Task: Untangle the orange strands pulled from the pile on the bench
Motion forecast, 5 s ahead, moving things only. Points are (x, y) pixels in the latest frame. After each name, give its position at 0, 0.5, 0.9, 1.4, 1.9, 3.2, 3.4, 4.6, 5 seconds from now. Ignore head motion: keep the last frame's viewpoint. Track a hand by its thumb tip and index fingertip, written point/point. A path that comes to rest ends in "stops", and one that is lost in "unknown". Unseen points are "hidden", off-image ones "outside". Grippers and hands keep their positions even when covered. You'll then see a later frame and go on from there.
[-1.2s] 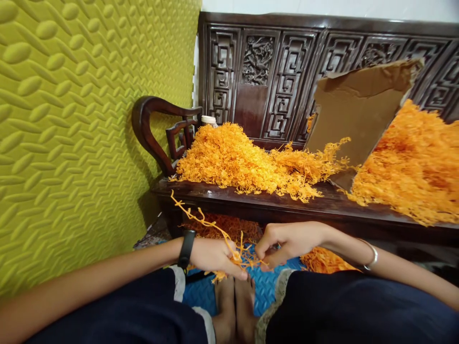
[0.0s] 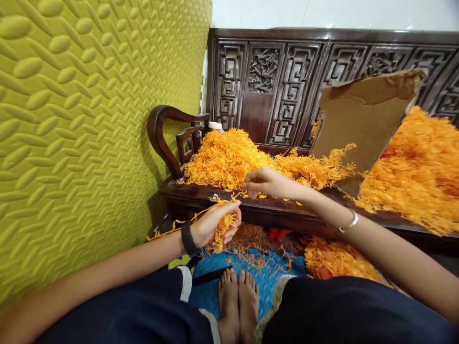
tangled bunch of orange strands: (223, 226) (223, 219) (231, 222) (258, 256) (262, 252) (218, 220) (221, 221) (211, 216) (209, 213)
left hand: (241, 202)/(238, 221) (243, 201)/(241, 222) (251, 218)/(234, 240) (277, 275)/(259, 280) (285, 273)/(260, 273) (231, 192)/(229, 214) (234, 196)/(230, 217) (219, 186)/(214, 206) (214, 183)/(210, 203)
right hand: (241, 186)/(249, 193) (232, 223)/(239, 223) (250, 236)/(262, 244) (293, 289)/(297, 283) (294, 287)/(315, 282) (235, 237)/(241, 232) (246, 235)/(257, 241) (283, 155)/(287, 150) (253, 186)/(246, 183)

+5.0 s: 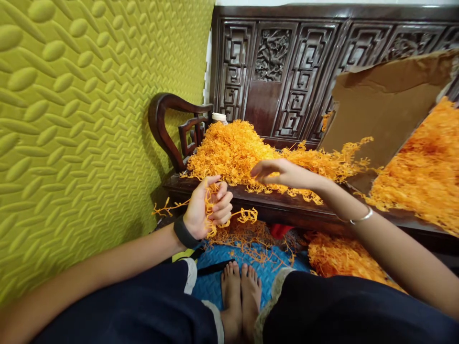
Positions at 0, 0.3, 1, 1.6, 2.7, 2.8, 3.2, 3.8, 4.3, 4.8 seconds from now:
tangled bunch of orange strands: (214, 208) (213, 209) (219, 216) (216, 210) (213, 206) (213, 208) (207, 206) (211, 206) (211, 205) (207, 206)
left hand: (219, 177)/(215, 199) (218, 178)/(214, 199) (236, 188)/(227, 211) (227, 185)/(219, 206) (216, 175)/(213, 195) (216, 174)/(213, 195) (221, 178)/(215, 202) (221, 178)/(217, 198) (217, 175)/(217, 194) (210, 170)/(212, 191)
right hand: (260, 181)/(252, 177) (260, 244)/(238, 220) (268, 221)/(283, 235) (292, 193)/(294, 198) (254, 237)/(243, 232) (248, 241)/(259, 248) (298, 251)/(319, 260) (279, 157)/(279, 144) (252, 199)/(249, 205) (221, 240)/(221, 225)

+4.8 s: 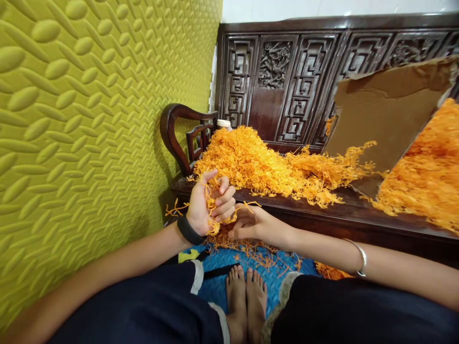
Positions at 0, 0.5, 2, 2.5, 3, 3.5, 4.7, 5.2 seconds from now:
tangled bunch of orange strands: (214, 206) (225, 216) (237, 220) (240, 238) (243, 228) (240, 212) (238, 212) (235, 209)
left hand: (216, 174)/(218, 193) (236, 186)/(232, 207) (245, 190)/(265, 217) (250, 190)/(279, 233) (270, 220)/(276, 220) (242, 184)/(256, 185) (265, 207)/(258, 211) (257, 202)/(247, 205)
right hand: (227, 239)/(226, 226) (256, 242)/(273, 249) (248, 184)/(247, 189) (251, 237)/(244, 212) (263, 203)/(262, 200) (267, 214)/(270, 226) (266, 215)/(263, 201) (266, 217)/(267, 203)

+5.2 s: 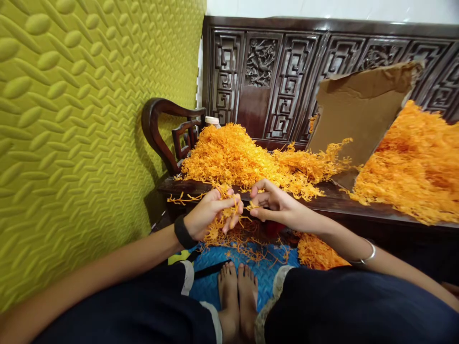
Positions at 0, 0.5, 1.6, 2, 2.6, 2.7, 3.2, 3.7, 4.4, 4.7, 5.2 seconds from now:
tangled bunch of orange strands: (223, 206) (237, 219) (220, 205) (225, 215) (224, 217) (227, 219) (229, 215) (237, 219) (226, 204) (225, 208) (233, 222)
left hand: (244, 198)/(234, 202) (260, 228)/(254, 224) (230, 189)/(235, 184) (230, 190)/(237, 191) (237, 195)/(247, 196) (238, 194)/(247, 199) (250, 203)/(243, 220) (262, 220)/(244, 230) (236, 192)/(233, 202) (250, 200)/(239, 210) (252, 229)/(252, 237)
right hand: (254, 213)/(254, 199) (271, 244)/(263, 230) (253, 160)/(253, 170) (234, 210)/(222, 205) (238, 212)/(232, 211) (239, 209)/(231, 208) (246, 219)/(252, 223) (257, 229)/(261, 231) (245, 210)/(245, 215) (246, 213)/(244, 213) (266, 223)/(267, 223)

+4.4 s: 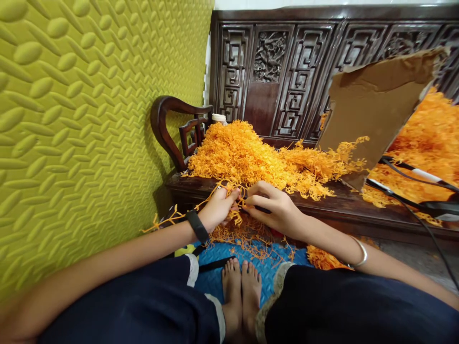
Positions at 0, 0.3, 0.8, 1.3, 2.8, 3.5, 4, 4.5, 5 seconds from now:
tangled bunch of orange strands: (231, 201) (230, 204) (236, 218) (233, 199) (244, 211) (229, 196) (223, 194) (226, 201) (235, 205)
left hand: (240, 189)/(238, 198) (255, 197)/(244, 207) (256, 225)/(256, 234) (244, 186)/(247, 190) (262, 219)/(258, 220) (240, 187)/(239, 191) (231, 185)/(234, 182) (238, 188)/(241, 190) (248, 217)/(249, 210)
right hand: (249, 206)/(249, 212) (250, 210)/(248, 210) (270, 220)/(272, 220) (279, 147)/(282, 142) (261, 232)/(270, 247) (285, 145)/(284, 137) (259, 160)/(257, 160) (231, 211)/(237, 210) (248, 223)/(254, 226)

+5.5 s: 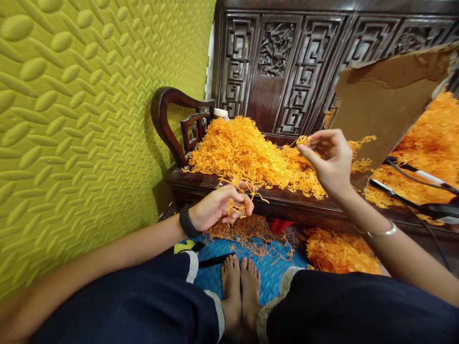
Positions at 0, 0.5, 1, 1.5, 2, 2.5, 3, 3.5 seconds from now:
tangled bunch of orange strands: (237, 199) (253, 220) (253, 211) (271, 199) (275, 195) stops
left hand: (246, 199)/(256, 192) (248, 234)/(276, 211) (250, 241)/(267, 223) (245, 199)/(252, 183) (241, 203)/(245, 203) (237, 194)/(241, 201) (232, 187)/(237, 196) (231, 185)/(234, 194)
right hand: (301, 147)/(307, 140) (274, 147)/(273, 142) (240, 194)/(243, 199) (301, 160)/(304, 163) (304, 169)/(306, 172) (309, 169)/(312, 170) (309, 168)/(311, 170) (316, 166)/(319, 169)

